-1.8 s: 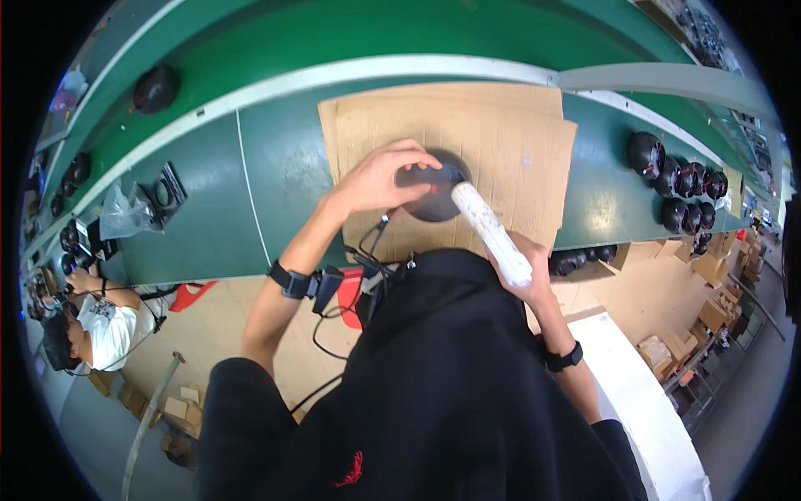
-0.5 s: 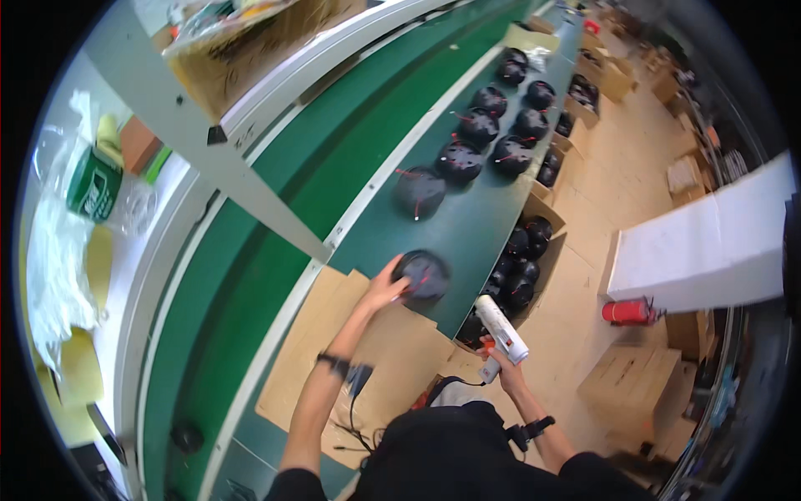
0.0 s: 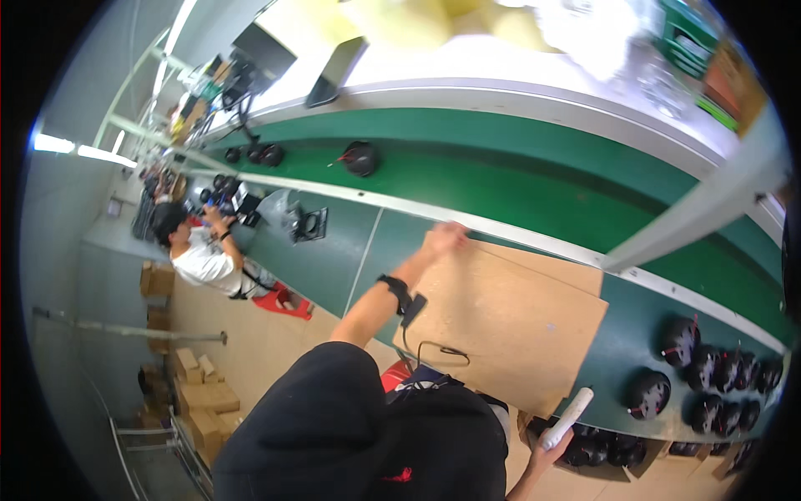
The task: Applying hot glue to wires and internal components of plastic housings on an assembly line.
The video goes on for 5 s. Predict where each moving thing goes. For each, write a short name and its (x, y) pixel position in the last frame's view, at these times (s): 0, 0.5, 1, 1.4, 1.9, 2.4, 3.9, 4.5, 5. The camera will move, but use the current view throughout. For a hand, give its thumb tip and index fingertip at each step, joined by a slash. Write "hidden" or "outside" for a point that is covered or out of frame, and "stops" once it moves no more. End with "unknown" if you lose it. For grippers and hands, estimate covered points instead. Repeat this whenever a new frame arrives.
white hot glue gun: (567, 418) (549, 355) (503, 329) stops
black round plastic housing: (360, 158) (369, 159) (361, 186) (340, 254) stops
black round plastic housing: (765, 376) (765, 376) (765, 376) (765, 376) (765, 376) (765, 376) (765, 378) hidden (589, 452)
left hand: (462, 231)/(466, 236) (363, 161)/(360, 163) (346, 193)/(351, 182) (328, 253)/(327, 251) (511, 444)/(516, 437) (555, 447)/(552, 444) (754, 387)/(770, 360) unknown
right hand: (545, 430)/(565, 423) (534, 386)/(555, 373) (493, 364)/(512, 346) (484, 497)/(492, 494) outside outside unknown

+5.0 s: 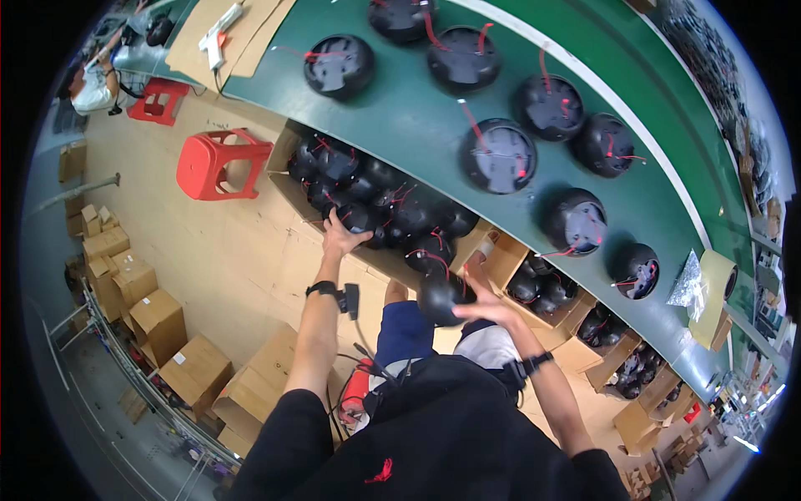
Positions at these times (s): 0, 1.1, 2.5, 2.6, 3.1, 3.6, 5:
left hand: (371, 239)/(331, 208) (566, 188)/(565, 181) (585, 130)/(579, 121) (580, 113)/(577, 108) (523, 85)/(528, 78) (509, 182)/(497, 180) (447, 47)/(437, 43)
right hand: (456, 313)/(461, 277) (635, 274)/(642, 267) (649, 289)/(648, 280) (650, 274)/(649, 266) (615, 158)/(616, 142) (616, 170)/(616, 158) (610, 177)/(621, 160)

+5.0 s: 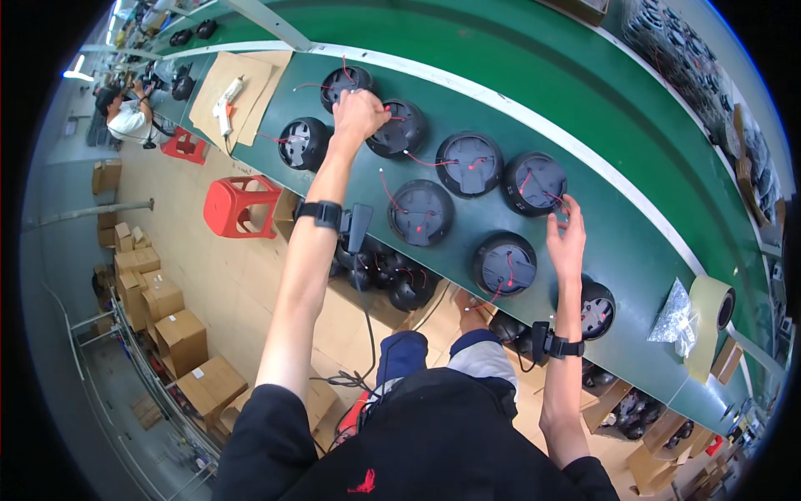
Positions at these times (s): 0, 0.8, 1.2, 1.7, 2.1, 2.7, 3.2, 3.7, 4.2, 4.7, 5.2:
black round plastic housing: (536, 184) (537, 184) (491, 281) (357, 250) stops
black round plastic housing: (421, 212) (424, 226) (331, 289) (305, 234) stops
black round plastic housing: (504, 263) (504, 263) (504, 263) (504, 263) (504, 263) (504, 263) (504, 263) (511, 264) (399, 309) (353, 289) hidden
black round plastic housing: (592, 309) (592, 309) (592, 309) (592, 309) (592, 309) (592, 309) (592, 309) (590, 307) (465, 332) (402, 290) hidden
left hand: (387, 115)/(381, 113) (410, 228)/(405, 197) (326, 290)/(327, 265) (312, 240)/(299, 240) (321, 291)/(321, 285) (237, 291)/(238, 289) (307, 318)/(305, 317) (512, 253)/(513, 246) (399, 302)/(400, 297) (326, 287)/(328, 284) (306, 353)/(303, 354)
right hand: (554, 214)/(566, 195) (559, 202)/(572, 182) (508, 319)/(537, 277) (358, 258)/(375, 239) (343, 224)/(355, 217) (408, 298)/(408, 290) (470, 338)/(472, 327) (616, 319)/(623, 310) (490, 328)/(498, 312) (429, 302)/(434, 296) (460, 179)/(493, 129)

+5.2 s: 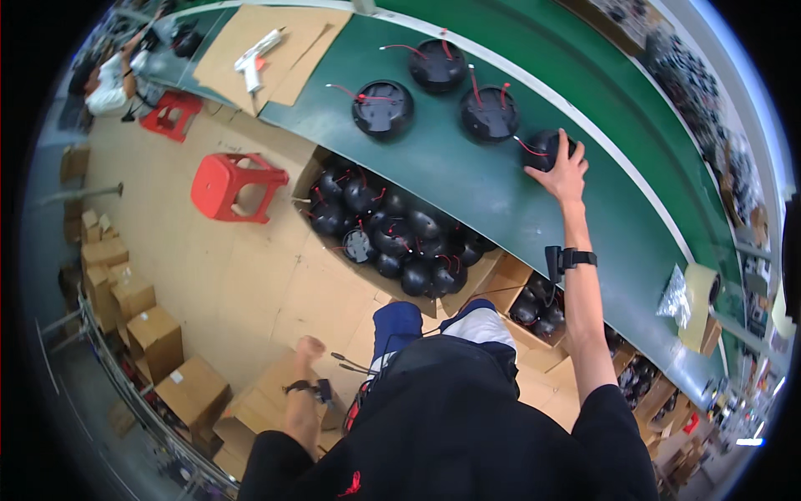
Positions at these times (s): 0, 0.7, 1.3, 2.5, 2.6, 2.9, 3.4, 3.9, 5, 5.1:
black round plastic housing: (383, 109) (383, 109) (383, 109) (383, 109) (383, 109) (383, 109) (375, 104) (465, 266) stops
black round plastic housing: (488, 114) (488, 114) (503, 98) (397, 184) (396, 182) hidden hidden hidden hidden hidden
black round plastic housing: (548, 152) (393, 219) (417, 222) hidden hidden hidden hidden hidden hidden hidden
left hand: (322, 349)/(318, 350) (355, 320)/(352, 325) (333, 308)/(335, 304) (334, 328)/(336, 327) (334, 332)/(336, 331) (347, 359)/(348, 357) (357, 341)/(358, 338) (360, 349)/(364, 349) stops
right hand: (529, 170)/(565, 131) (384, 234)/(403, 193) (485, 115)/(508, 74) (384, 188)/(410, 163) (385, 187)/(412, 165) (394, 211)/(401, 192) (374, 128)/(387, 73) (454, 283)/(481, 255) (355, 344)/(357, 345) (386, 332)/(388, 332)

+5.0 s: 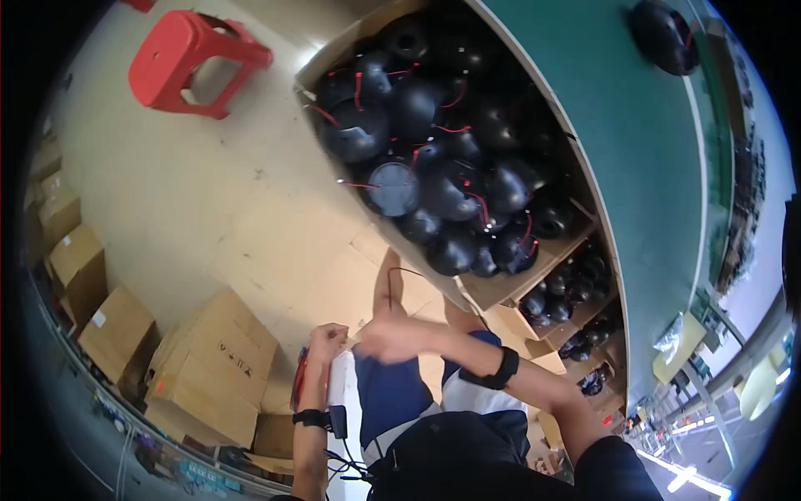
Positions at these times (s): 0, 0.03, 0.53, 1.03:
left hand: (343, 333)/(345, 332) (345, 332)/(347, 330) (375, 292)/(376, 289) (492, 218)/(492, 214)
right hand: (375, 354)/(376, 353) (413, 331)/(413, 329) (566, 309)/(554, 319) (632, 256)/(639, 244)

